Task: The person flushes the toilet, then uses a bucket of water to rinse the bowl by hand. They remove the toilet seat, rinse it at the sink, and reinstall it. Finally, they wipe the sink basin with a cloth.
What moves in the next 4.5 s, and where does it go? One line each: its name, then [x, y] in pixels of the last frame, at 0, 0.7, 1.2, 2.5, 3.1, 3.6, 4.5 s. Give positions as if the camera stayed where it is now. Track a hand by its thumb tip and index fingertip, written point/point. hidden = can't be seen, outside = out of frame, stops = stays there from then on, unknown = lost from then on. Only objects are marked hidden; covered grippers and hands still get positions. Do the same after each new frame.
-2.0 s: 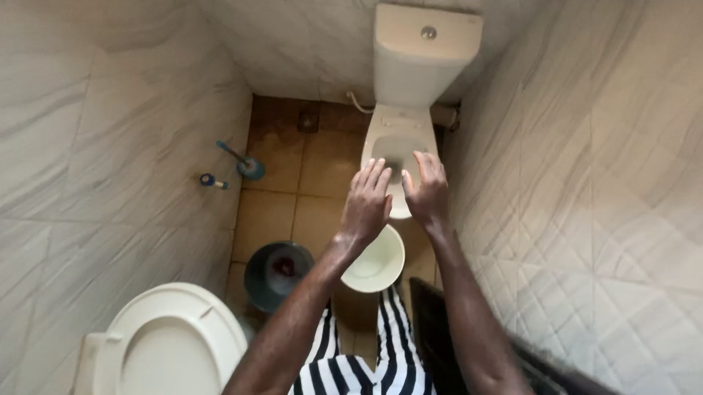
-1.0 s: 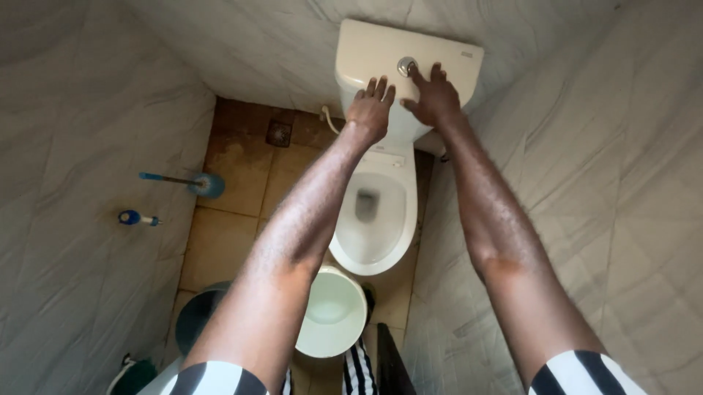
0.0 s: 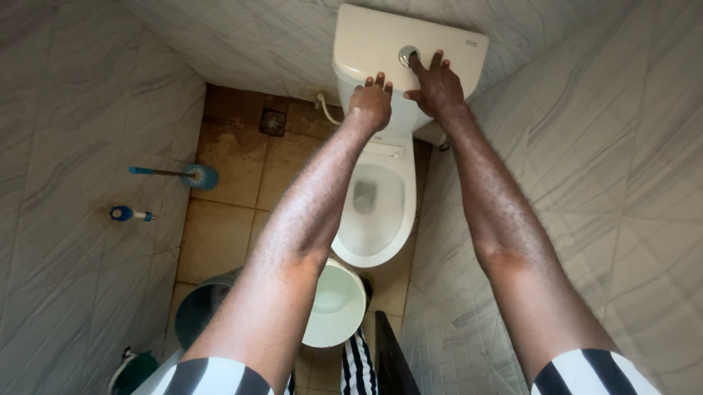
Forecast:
white plastic bucket with printed label: [334, 304] [334, 304] [334, 304] [313, 281] [316, 292] [297, 328] [304, 313]
left hand: [381, 103]/[389, 81] [371, 135]/[390, 101] [318, 263]/[309, 244] [287, 289]/[285, 284] [286, 310]/[284, 305] [272, 343]/[268, 331] [295, 342]/[288, 324]
right hand: [404, 98]/[413, 54] [415, 102]/[432, 48] [359, 217]/[379, 197] [353, 282]/[362, 273] [365, 291]/[366, 280] [364, 314]/[367, 300] [331, 259]/[327, 268]

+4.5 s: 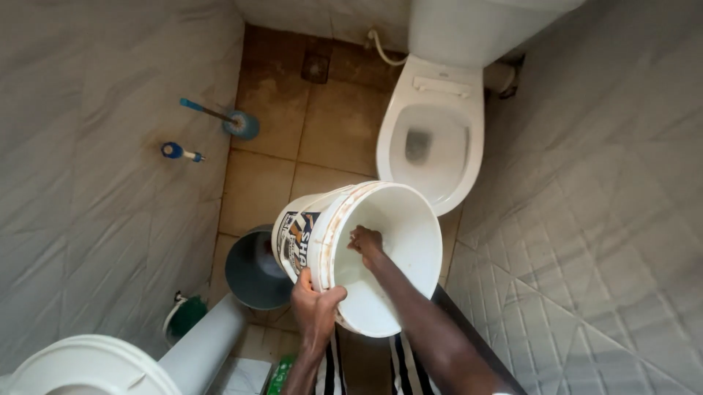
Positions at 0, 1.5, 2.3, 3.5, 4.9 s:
white plastic bucket with printed label: [358, 256] [340, 205] [364, 222] [367, 245] [369, 245]
left hand: [339, 289]/[330, 274] [321, 237]/[318, 237] [343, 252]/[339, 247] [353, 276]/[350, 270] [360, 272]/[354, 269]
right hand: [355, 223]/[350, 231] [394, 177]/[384, 173] [370, 208]/[368, 209] [370, 238]/[368, 241] [387, 231]/[385, 235]

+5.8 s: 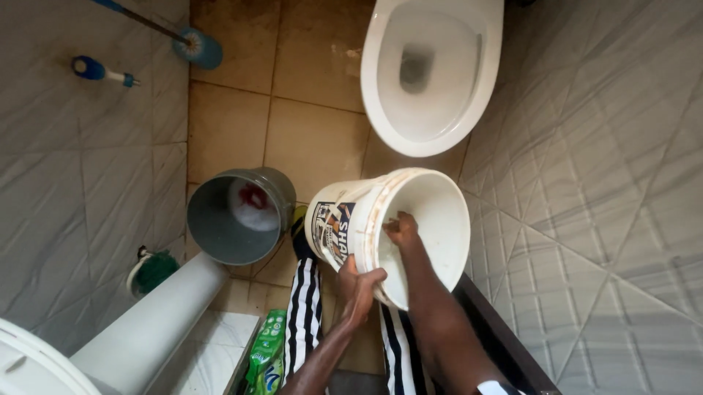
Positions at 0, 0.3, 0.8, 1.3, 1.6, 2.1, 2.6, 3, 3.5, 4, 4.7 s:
white plastic bucket with printed label: [387, 236] [375, 226] [380, 243] [362, 239] [365, 263] [380, 304] [417, 342] [424, 329] [370, 96] [413, 122] [459, 17]
left hand: [380, 274]/[371, 261] [364, 267]/[361, 261] [371, 282]/[364, 274] [350, 281]/[346, 278] [350, 313]/[345, 298] [357, 368]/[348, 349] outside/[368, 351] outside/[371, 321] [334, 174]/[306, 161] [433, 195]/[378, 177] [410, 77]/[376, 84]
right hand: [397, 210]/[396, 214] [458, 149]/[451, 144] [392, 210]/[394, 215] [425, 161]/[416, 159] [404, 210]/[397, 211] [417, 217]/[409, 214] [427, 185]/[414, 188] [384, 146]/[381, 149] unknown

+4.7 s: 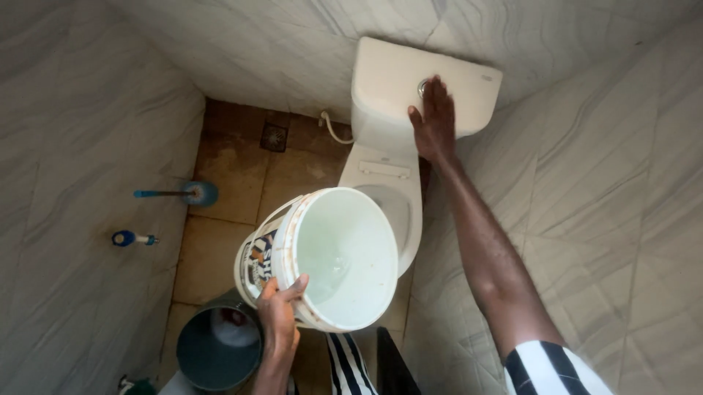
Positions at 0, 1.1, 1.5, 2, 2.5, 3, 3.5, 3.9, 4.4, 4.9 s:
white plastic bucket with printed label: [319, 260] [316, 270] [325, 275] [307, 280] [304, 286] [324, 303] [312, 289] stops
left hand: [302, 280]/[298, 273] [300, 291]/[295, 285] [308, 294]/[304, 287] [294, 299]/[291, 292] [289, 306]/[287, 301] [314, 317]/[309, 308] [307, 306]/[303, 298] [300, 304]/[299, 299] [308, 305]/[305, 299] [301, 300]/[300, 298]
right hand: [414, 103]/[433, 82] [335, 245]/[332, 248] [359, 214]/[357, 214] [416, 123]/[416, 97] [374, 217]/[373, 207] [316, 269]/[305, 272] [382, 111]/[387, 83] [394, 102]/[399, 85] [350, 233]/[351, 231] [351, 236]/[342, 235]

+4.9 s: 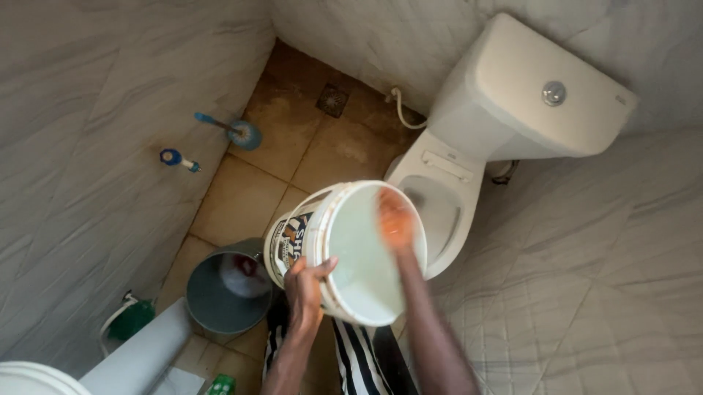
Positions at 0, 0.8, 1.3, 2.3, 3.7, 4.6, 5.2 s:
white plastic bucket with printed label: [346, 252] [353, 261] [366, 269] [382, 263] [374, 271] [358, 276] [341, 262]
left hand: [332, 263]/[328, 260] [348, 271]/[339, 261] [374, 283]/[363, 277] [373, 277]/[366, 269] [363, 288]/[356, 284] [348, 297]/[339, 287] [337, 277]/[329, 271]
right hand: [387, 208]/[378, 204] [401, 209]/[398, 209] [396, 243]/[387, 242] [601, 62]/[643, 43] [491, 171]/[459, 171] [369, 248]/[366, 243] [365, 235]/[360, 236]

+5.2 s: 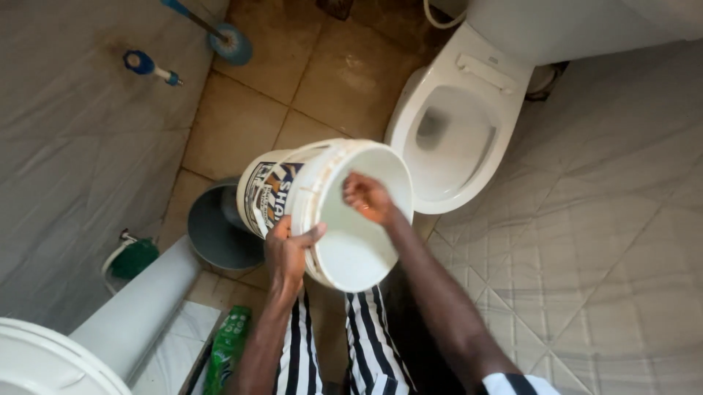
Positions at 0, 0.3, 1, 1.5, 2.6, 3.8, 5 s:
white plastic bucket with printed label: [327, 212] [320, 195] [319, 201] [327, 224] [198, 127] [356, 224] [309, 132]
left hand: [323, 229]/[315, 222] [309, 215]/[303, 212] [309, 222]/[303, 214] [321, 248]/[314, 234] [140, 180]/[144, 162] [326, 251]/[321, 240] [281, 159]/[275, 148]
right hand: [359, 179]/[353, 180] [447, 98]/[432, 104] [426, 140]/[422, 137] [326, 191]/[324, 184] [433, 122]/[430, 118] [317, 192]/[314, 193] [418, 161]/[413, 158]

